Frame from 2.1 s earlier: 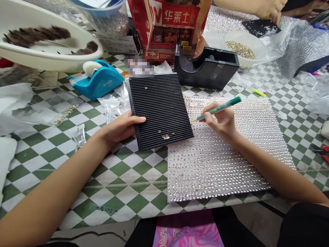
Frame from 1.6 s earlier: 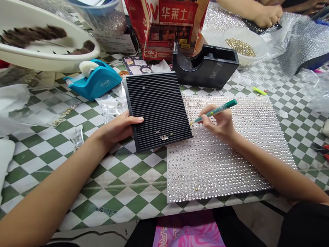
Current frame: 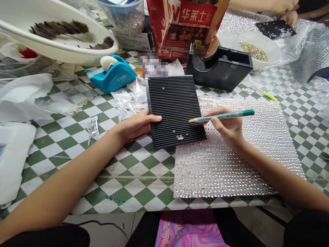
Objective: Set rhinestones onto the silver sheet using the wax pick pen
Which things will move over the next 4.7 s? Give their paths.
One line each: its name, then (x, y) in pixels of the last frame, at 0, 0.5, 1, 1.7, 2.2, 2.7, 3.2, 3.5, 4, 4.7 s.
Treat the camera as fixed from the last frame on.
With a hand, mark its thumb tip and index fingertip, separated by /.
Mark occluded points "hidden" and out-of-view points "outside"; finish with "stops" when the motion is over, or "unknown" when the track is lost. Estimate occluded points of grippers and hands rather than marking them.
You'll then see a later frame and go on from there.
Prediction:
green wax pick pen: (222, 117) (234, 107) (231, 100) (225, 116) (204, 124) (211, 118) (203, 122) (208, 121) (212, 117) (235, 94)
right hand: (208, 118)/(205, 119) (220, 108)/(216, 107) (217, 100)/(216, 102) (206, 119)/(203, 119) (189, 128)/(185, 129) (193, 123)/(190, 124) (188, 127)/(185, 128) (193, 124)/(190, 127) (199, 118)/(195, 121) (221, 92)/(220, 98)

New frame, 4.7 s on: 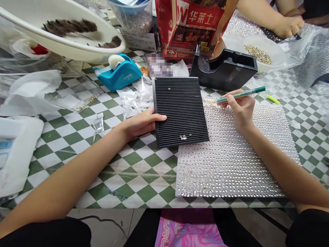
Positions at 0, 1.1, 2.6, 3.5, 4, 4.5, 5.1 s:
green wax pick pen: (239, 95) (238, 96) (237, 98) (236, 99) (236, 99) (236, 99) (234, 102)
right hand: (225, 93)/(224, 99) (223, 94)/(223, 99) (220, 98)/(222, 102) (219, 100)/(219, 102) (220, 100)/(219, 102) (219, 101)/(219, 102) (220, 104)/(218, 105)

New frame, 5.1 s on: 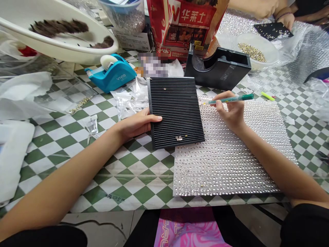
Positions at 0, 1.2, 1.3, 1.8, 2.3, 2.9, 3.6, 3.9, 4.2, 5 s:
black grooved tray: (176, 113) (176, 113) (176, 113) (175, 112) (174, 112) (172, 114) (168, 113) stops
green wax pick pen: (229, 100) (227, 99) (228, 97) (240, 91) outside (269, 65) (267, 81) (259, 89) (255, 89) (257, 118)
left hand: (165, 121)/(170, 109) (166, 121)/(171, 109) (166, 121)/(171, 108) (166, 121)/(170, 109) (168, 116)/(168, 111) (165, 122)/(166, 116) (163, 120)/(161, 118) stops
right hand: (216, 102)/(213, 103) (212, 101)/(213, 102) (213, 99)/(213, 102) (225, 89)/(223, 93) outside (276, 65)/(266, 60) (266, 76)/(259, 63) (255, 84)/(249, 73) (253, 85)/(244, 76) (242, 117)/(239, 119)

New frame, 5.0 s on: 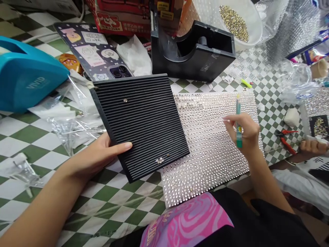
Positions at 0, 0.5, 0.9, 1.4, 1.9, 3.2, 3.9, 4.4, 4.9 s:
black grooved tray: (142, 126) (144, 125) (144, 126) (145, 126) (146, 126) (148, 126) stops
green wax pick pen: (239, 121) (228, 125) (235, 124) (230, 127) (232, 120) (236, 127) (195, 107) (197, 110) (200, 111)
left hand: (140, 150)/(132, 136) (144, 150)/(137, 131) (144, 147)/(138, 129) (144, 147)/(140, 124) (142, 149)/(137, 128) (139, 143)/(142, 126) (138, 149)/(138, 132) (138, 146)/(141, 131) (139, 143)/(144, 127)
right hand: (225, 119)/(222, 121) (218, 125)/(216, 128) (221, 127)/(222, 128) (219, 128)/(218, 130) (218, 123)/(221, 122) (224, 124)/(220, 125) (192, 105)/(183, 108) (193, 107)/(187, 111) (197, 107)/(191, 114)

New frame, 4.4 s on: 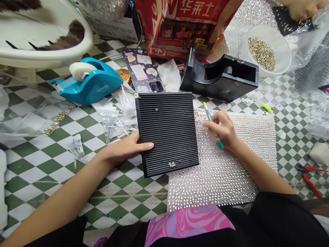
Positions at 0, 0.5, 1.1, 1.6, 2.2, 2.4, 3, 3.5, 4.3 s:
green wax pick pen: (213, 126) (216, 128) (212, 126) (232, 119) (224, 122) (222, 121) (227, 123) (224, 121) (214, 132)
left hand: (157, 148)/(160, 135) (159, 146)/(164, 131) (158, 144)/(163, 133) (158, 144)/(162, 128) (159, 143)/(163, 128) (158, 142)/(161, 127) (159, 141)/(161, 125) (160, 144)/(163, 127) (160, 144)/(166, 127)
right hand: (209, 122)/(203, 125) (213, 123)/(207, 129) (209, 122)/(203, 127) (217, 118)/(212, 118) (211, 122)/(212, 123) (211, 121)/(212, 124) (213, 122)/(214, 123) (211, 120)/(213, 123) (205, 128)/(207, 131)

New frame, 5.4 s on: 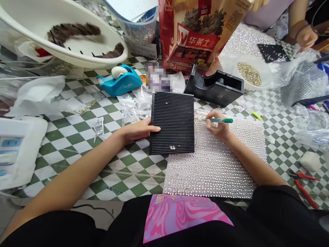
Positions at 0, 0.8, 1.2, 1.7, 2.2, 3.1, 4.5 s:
green wax pick pen: (218, 120) (219, 118) (223, 114) (217, 122) (220, 117) (223, 121) (207, 126)
right hand: (206, 120)/(206, 121) (208, 117)/(210, 121) (214, 113)/(214, 117) (206, 122)/(206, 122) (209, 117)/(210, 120) (209, 119)/(209, 123) (202, 124)/(200, 127)

